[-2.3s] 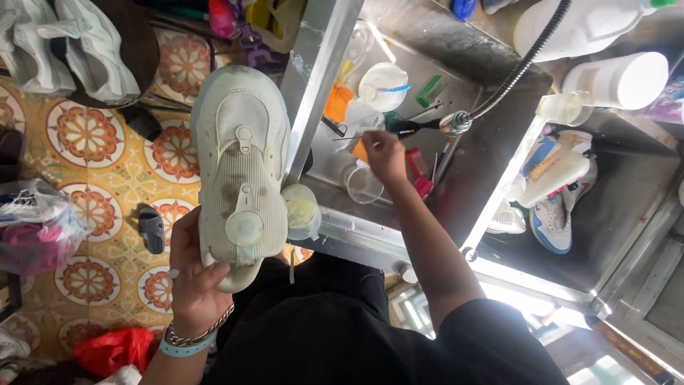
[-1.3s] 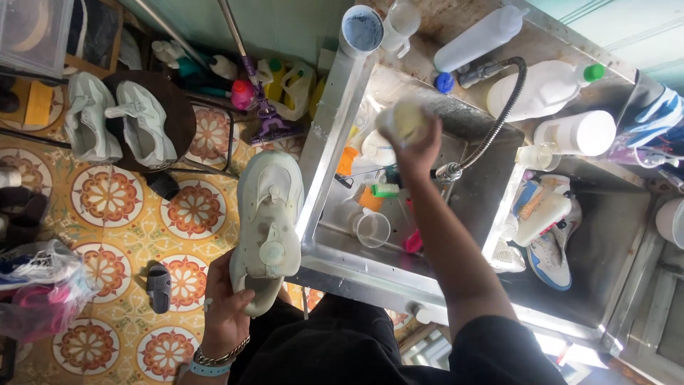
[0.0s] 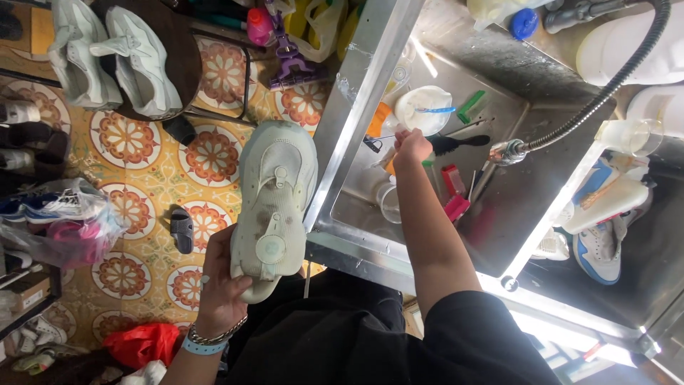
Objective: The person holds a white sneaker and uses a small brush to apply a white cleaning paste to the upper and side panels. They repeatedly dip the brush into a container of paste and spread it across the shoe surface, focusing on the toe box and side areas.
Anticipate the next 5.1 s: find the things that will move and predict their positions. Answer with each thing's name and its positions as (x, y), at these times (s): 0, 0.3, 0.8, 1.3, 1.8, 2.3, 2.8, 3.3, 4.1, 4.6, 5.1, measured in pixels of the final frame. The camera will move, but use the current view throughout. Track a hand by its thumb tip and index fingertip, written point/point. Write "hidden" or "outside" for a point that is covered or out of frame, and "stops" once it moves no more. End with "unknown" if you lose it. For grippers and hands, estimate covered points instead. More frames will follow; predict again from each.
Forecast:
white sneaker with dial closure: (274, 209) (269, 235) (250, 280) (250, 314) (243, 334) (257, 332) (274, 322) (311, 339) (311, 364) (320, 372) (330, 381)
blue and white toothbrush: (435, 110) (427, 159) (344, 230) (334, 247) (348, 266) (355, 266) (391, 267) (397, 351) outside outside outside
plastic cup of white paste: (423, 111) (415, 173) (341, 263) (327, 328) stops
left hand: (247, 278)/(236, 227) (242, 314)/(231, 250) (218, 369)/(215, 309) outside/(211, 337) outside/(209, 355) outside/(216, 349) outside/(229, 339) outside/(250, 340) outside/(241, 362) outside/(247, 367) outside/(260, 370)
right hand: (416, 132)/(406, 130) (430, 195)/(420, 204) (362, 258)/(355, 268) (336, 241)/(353, 214) (344, 276)/(349, 265) (346, 270)/(357, 268) (452, 285)/(443, 286) outside outside outside outside

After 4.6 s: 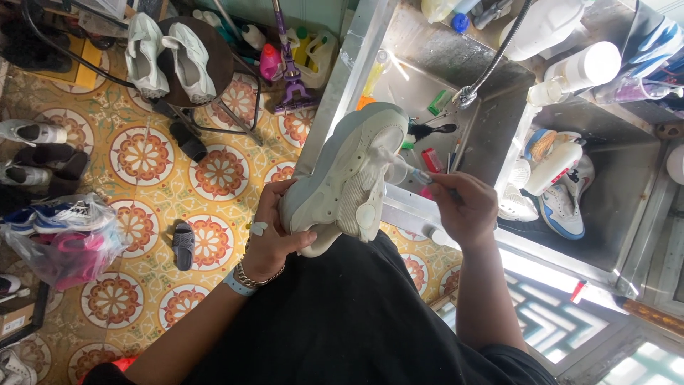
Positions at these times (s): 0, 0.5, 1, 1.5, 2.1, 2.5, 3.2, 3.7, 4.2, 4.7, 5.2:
white sneaker with dial closure: (348, 176) (356, 178) (355, 182) (356, 182) (350, 176) (350, 173) (336, 162) (326, 146) (304, 139) stops
blue and white toothbrush: (416, 173) (433, 156) (416, 167) (418, 172) (406, 178) (420, 167) (400, 167) (374, 159) (396, 149) (390, 152) (384, 155)
left hand: (317, 237)/(294, 184) (322, 238)/(303, 186) (318, 239)/(307, 191) (316, 238)/(310, 193) (311, 233)/(305, 190) (304, 228)/(311, 194) (296, 218)/(306, 188) (306, 211)/(297, 192) (292, 194)/(287, 185) (297, 188)/(292, 182) (292, 185)/(288, 185)
right hand: (433, 180)/(428, 178) (449, 170)/(448, 167) (429, 180)/(432, 178) (429, 183)/(427, 182) (419, 190)/(420, 190) (429, 182)/(429, 180) (410, 179)/(409, 177) (381, 172)/(380, 175) (401, 159)/(406, 153) (363, 174)/(367, 180) (391, 157)/(393, 156)

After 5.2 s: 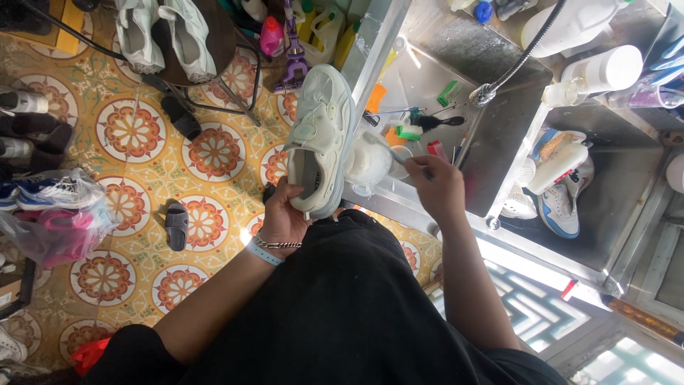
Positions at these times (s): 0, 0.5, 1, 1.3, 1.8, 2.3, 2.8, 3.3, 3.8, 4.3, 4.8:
white sneaker with dial closure: (321, 139) (352, 145) (358, 157) (353, 153) (321, 133) (317, 153) (321, 149) (352, 150) (363, 163) (358, 169) (365, 174)
blue and white toothbrush: (399, 157) (409, 151) (426, 154) (412, 174) (424, 150) (398, 158) (378, 165) (410, 196) (433, 194) (422, 218) (426, 218)
left hand: (303, 186)/(298, 185) (320, 203)/(322, 181) (319, 216)/(323, 189) (315, 219)/(314, 193) (297, 198)/(290, 180) (300, 212)/(300, 189) (306, 209)/(293, 172) (332, 212)/(307, 159) (338, 228)/(313, 168) (333, 232)/(305, 173) (337, 238)/(308, 177)
right hand: (407, 162)/(408, 160) (419, 169)/(415, 169) (434, 176)/(432, 175) (416, 196)/(419, 195) (434, 183)/(436, 181) (373, 170)/(376, 176) (391, 167)/(394, 168) (421, 208)/(425, 201) (446, 206)/(448, 203) (436, 227)/(437, 226) (443, 226)/(441, 222)

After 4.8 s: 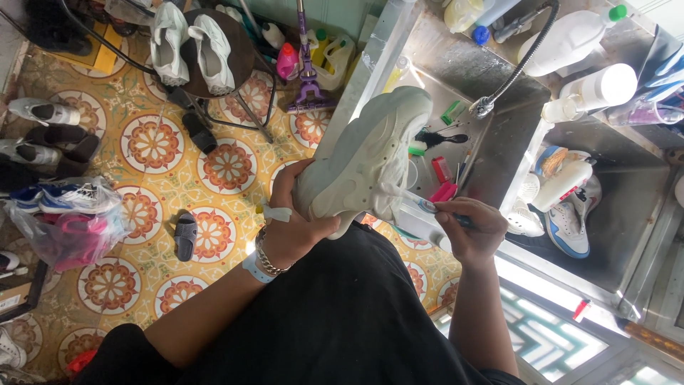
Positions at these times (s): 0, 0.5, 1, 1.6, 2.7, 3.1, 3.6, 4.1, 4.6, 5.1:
white sneaker with dial closure: (363, 160) (367, 157) (356, 155) (347, 150) (350, 152) (333, 148) (315, 145) (317, 145) (357, 147) (370, 147)
blue and white toothbrush: (420, 202) (427, 203) (424, 196) (411, 193) (410, 191) (394, 169) (386, 168) (379, 166) (424, 179) (418, 185)
left hand: (336, 221)/(311, 161) (337, 220)/(308, 158) (335, 217)/(303, 160) (353, 208)/(309, 171) (350, 190)/(318, 176) (312, 176)/(322, 182) (288, 178)/(307, 179) (293, 177)/(312, 178) (328, 189)/(337, 180) (337, 204)/(333, 181)
right hand: (436, 209)/(435, 206) (438, 207)/(437, 203) (438, 205)/(435, 202) (426, 206)/(425, 202) (417, 202)/(420, 198) (399, 176)/(402, 174) (373, 175)/(380, 177) (388, 168)/(390, 169) (440, 200)/(436, 194) (432, 200)/(429, 196)

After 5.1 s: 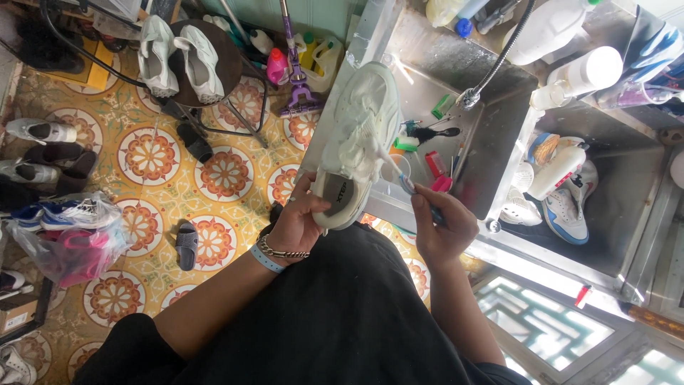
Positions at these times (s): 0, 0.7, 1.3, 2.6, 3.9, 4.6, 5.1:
white sneaker with dial closure: (357, 144) (359, 155) (347, 151) (297, 140) (336, 138) (347, 150) (351, 152)
blue and white toothbrush: (403, 179) (407, 171) (381, 196) (386, 161) (372, 184) (390, 190) (396, 179)
left hand: (327, 203)/(323, 180) (320, 212)/(329, 184) (312, 193)/(333, 190) (283, 164)/(307, 163) (313, 161)/(336, 167) (321, 173)/(343, 183) (315, 181)/(338, 189)
right hand: (417, 193)/(414, 189) (418, 184)/(420, 180) (393, 206)/(391, 203) (397, 167)/(395, 167) (382, 191)/(383, 182) (397, 196)/(395, 192) (406, 190)/(406, 184)

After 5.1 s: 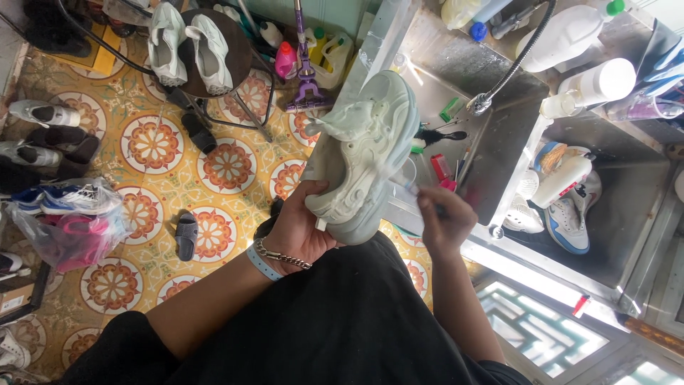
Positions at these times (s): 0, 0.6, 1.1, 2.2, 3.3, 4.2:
white sneaker with dial closure: (363, 155) (307, 144) (314, 146) (365, 149) (350, 143) (366, 157)
blue and white toothbrush: (407, 185) (382, 174) (367, 168) (421, 196) (412, 190) (427, 170)
left hand: (326, 183)/(348, 191) (289, 177)/(307, 177) (297, 181)/(306, 178) (346, 200)/(330, 171) (353, 195)/(319, 166) (342, 217)/(321, 174)
right hand: (417, 197)/(417, 190) (375, 168)/(383, 172) (369, 165)/(376, 170) (431, 208)/(430, 201) (426, 209)/(425, 203) (445, 181)/(443, 182)

